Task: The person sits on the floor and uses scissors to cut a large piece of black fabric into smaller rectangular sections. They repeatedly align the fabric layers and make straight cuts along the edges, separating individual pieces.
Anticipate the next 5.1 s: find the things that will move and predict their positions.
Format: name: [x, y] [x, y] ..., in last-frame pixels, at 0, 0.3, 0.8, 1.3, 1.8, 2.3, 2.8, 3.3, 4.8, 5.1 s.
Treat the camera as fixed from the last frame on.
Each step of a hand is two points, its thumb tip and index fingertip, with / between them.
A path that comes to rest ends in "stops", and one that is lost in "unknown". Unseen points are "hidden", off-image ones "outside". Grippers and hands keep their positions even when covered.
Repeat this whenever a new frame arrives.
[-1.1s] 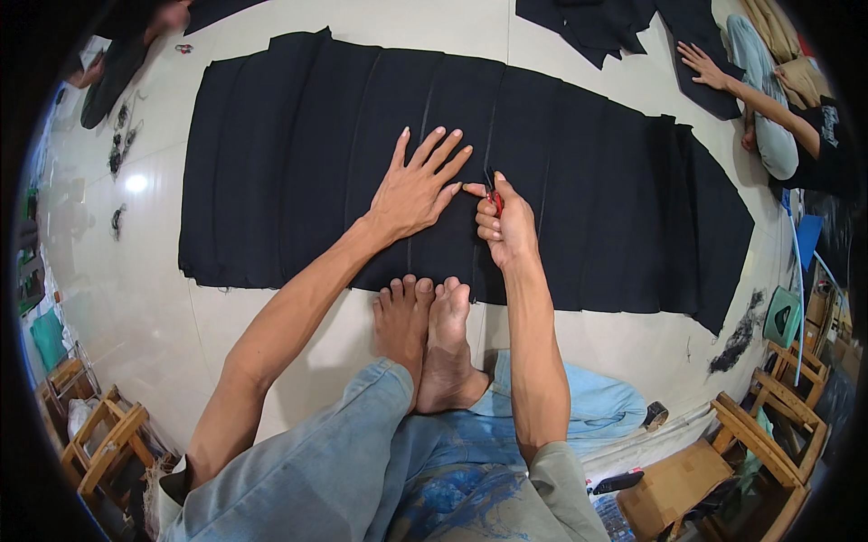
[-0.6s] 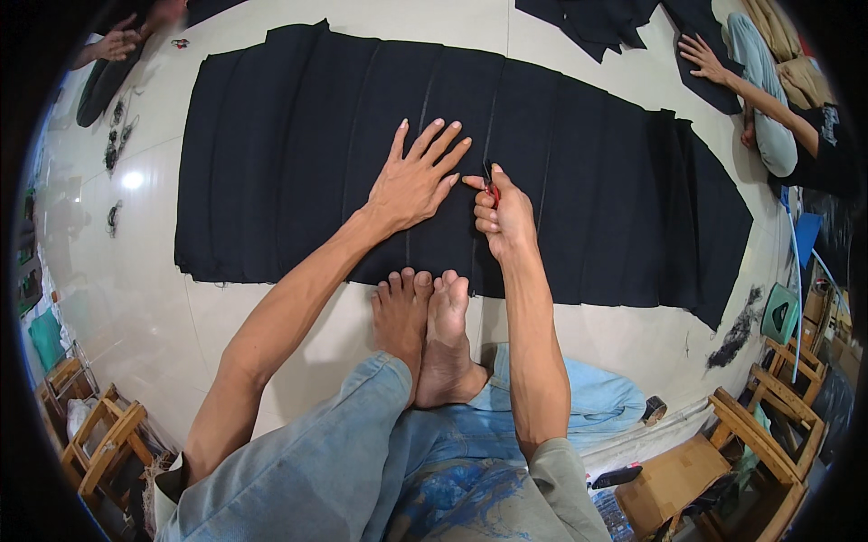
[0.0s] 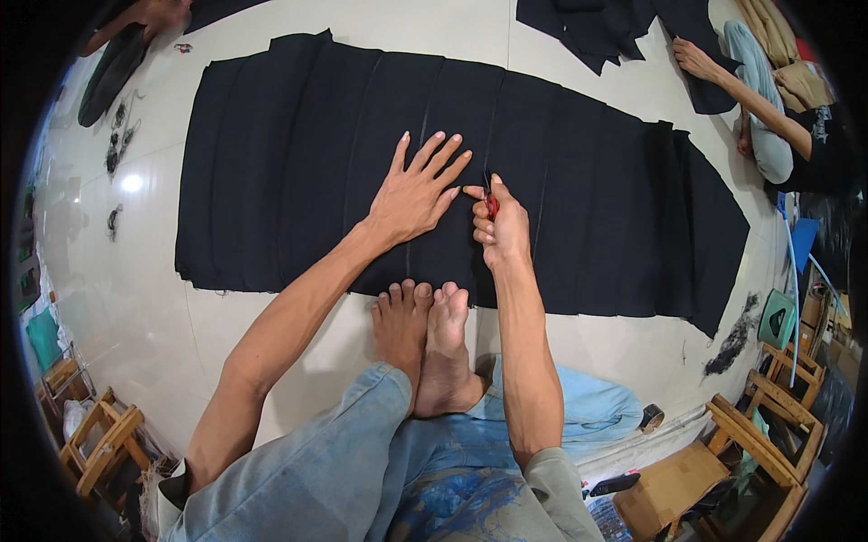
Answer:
red-handled thread snips: [491, 202] [489, 203] [488, 203] [485, 200] [536, 237] [543, 220] [545, 218] [541, 215] [550, 233] [544, 236]
right hand: [497, 176]/[469, 191] [495, 175]/[469, 192] [495, 175]/[468, 190] [489, 176]/[468, 191] [544, 215]/[516, 226] [551, 200]/[523, 208] [552, 197]/[525, 208] [544, 193]/[526, 208] [564, 211]/[530, 223] [553, 209]/[527, 227]

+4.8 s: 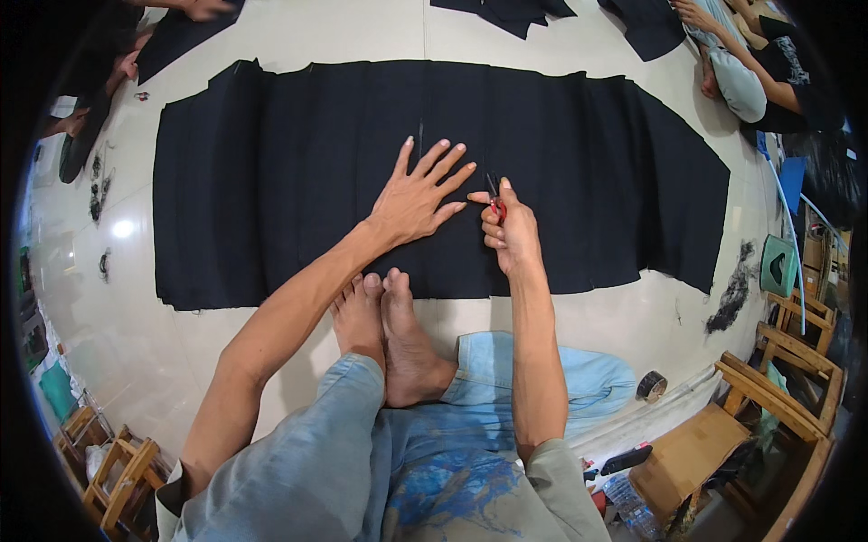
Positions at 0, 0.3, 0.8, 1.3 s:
right hand: [508, 180]/[475, 198] [496, 180]/[474, 203] [494, 178]/[474, 200] [489, 176]/[476, 196]

